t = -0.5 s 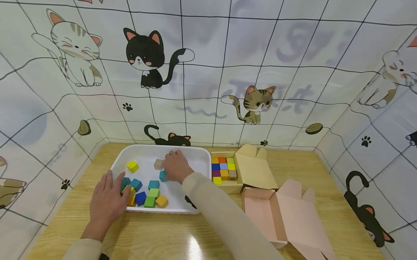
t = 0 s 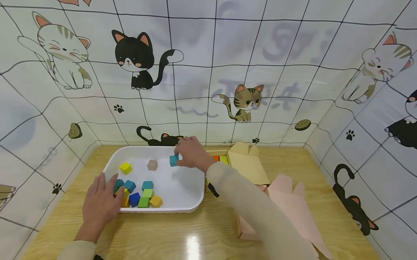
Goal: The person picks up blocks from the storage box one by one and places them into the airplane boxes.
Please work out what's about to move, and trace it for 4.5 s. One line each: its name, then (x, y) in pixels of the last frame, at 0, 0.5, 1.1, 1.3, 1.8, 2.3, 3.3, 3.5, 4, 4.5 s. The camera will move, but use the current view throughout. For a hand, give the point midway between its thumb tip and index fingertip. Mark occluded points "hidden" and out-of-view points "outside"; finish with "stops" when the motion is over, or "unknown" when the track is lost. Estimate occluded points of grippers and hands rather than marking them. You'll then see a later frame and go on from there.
teal block: (174, 160) (215, 154) (220, 175) (219, 177) stops
right hand: (179, 161) (218, 155) (224, 174) (223, 176) (223, 178) (219, 170) (183, 167) (174, 167) (159, 170) (156, 169)

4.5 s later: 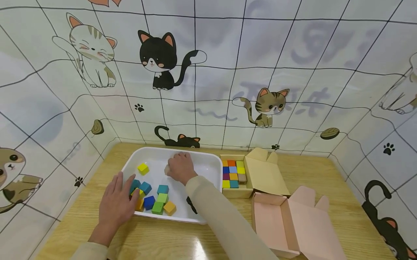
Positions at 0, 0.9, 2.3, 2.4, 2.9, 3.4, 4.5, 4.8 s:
beige block: (167, 170) (193, 159) (244, 182) (243, 182) (245, 185) hidden hidden hidden
yellow cardboard box: (247, 174) (247, 174) (247, 174) (247, 174) (247, 174) (252, 181) (278, 175) (277, 173)
right hand: (172, 169) (196, 158) (247, 184) (248, 185) (244, 177) (241, 175) (257, 170) (250, 175)

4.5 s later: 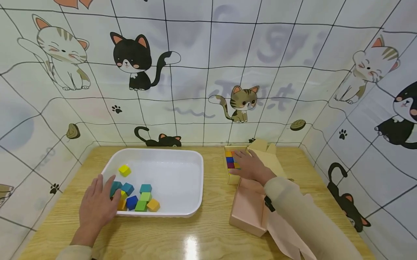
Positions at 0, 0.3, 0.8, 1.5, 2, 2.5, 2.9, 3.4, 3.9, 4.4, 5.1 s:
yellow cardboard box: (251, 164) (250, 162) (263, 158) (277, 158) stops
pink cardboard box: (261, 211) (261, 211) (261, 211) (261, 211) (261, 211) (266, 214) (256, 206) (255, 204) (254, 203) (241, 202) (219, 188)
white plastic tray: (152, 183) (152, 183) (152, 183) (152, 183) (152, 183) (152, 183) (152, 183) (152, 183) (152, 183) (149, 182) (137, 179)
right hand: (235, 163) (228, 168) (242, 163) (259, 163) (258, 168) (257, 183) (245, 179) (254, 184) (256, 199) (242, 199) (219, 186)

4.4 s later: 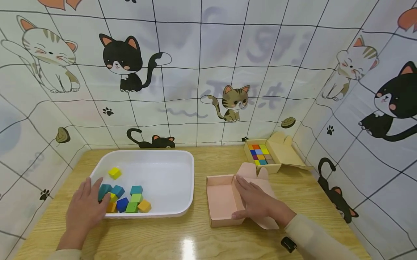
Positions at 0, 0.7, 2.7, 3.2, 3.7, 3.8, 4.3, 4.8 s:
pink cardboard box: (235, 199) (212, 187) (213, 183) stops
white plastic tray: (143, 183) (130, 181) stops
yellow block: (115, 173) (115, 173) (111, 167) (117, 169) (118, 172) (118, 173) (120, 169) (136, 156)
left hand: (106, 187) (93, 184) (106, 176) (111, 174) (113, 176) (113, 177) (117, 172) (133, 158)
right hand: (236, 196) (213, 185) unknown

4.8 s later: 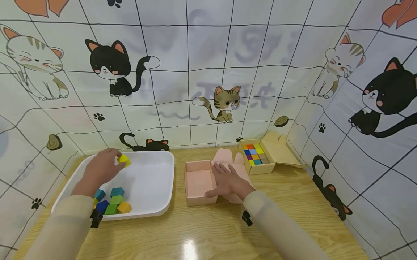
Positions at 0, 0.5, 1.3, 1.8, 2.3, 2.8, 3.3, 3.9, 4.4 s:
yellow block: (124, 160) (164, 154) (190, 166) (191, 173) (190, 176) (192, 177) (184, 175) stops
left hand: (125, 162) (166, 155) (192, 168) (191, 173) (190, 175) (190, 175) (173, 162) (125, 182) (116, 193)

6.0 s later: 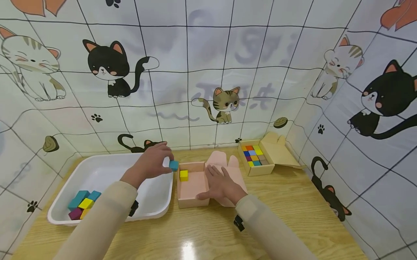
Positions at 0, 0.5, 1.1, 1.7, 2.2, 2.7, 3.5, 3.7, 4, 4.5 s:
teal block: (174, 165) (191, 170) (193, 176) stops
left hand: (174, 167) (194, 172) (197, 174) (194, 174) (193, 173) (183, 167) (129, 185) (120, 195) (115, 203) (117, 203)

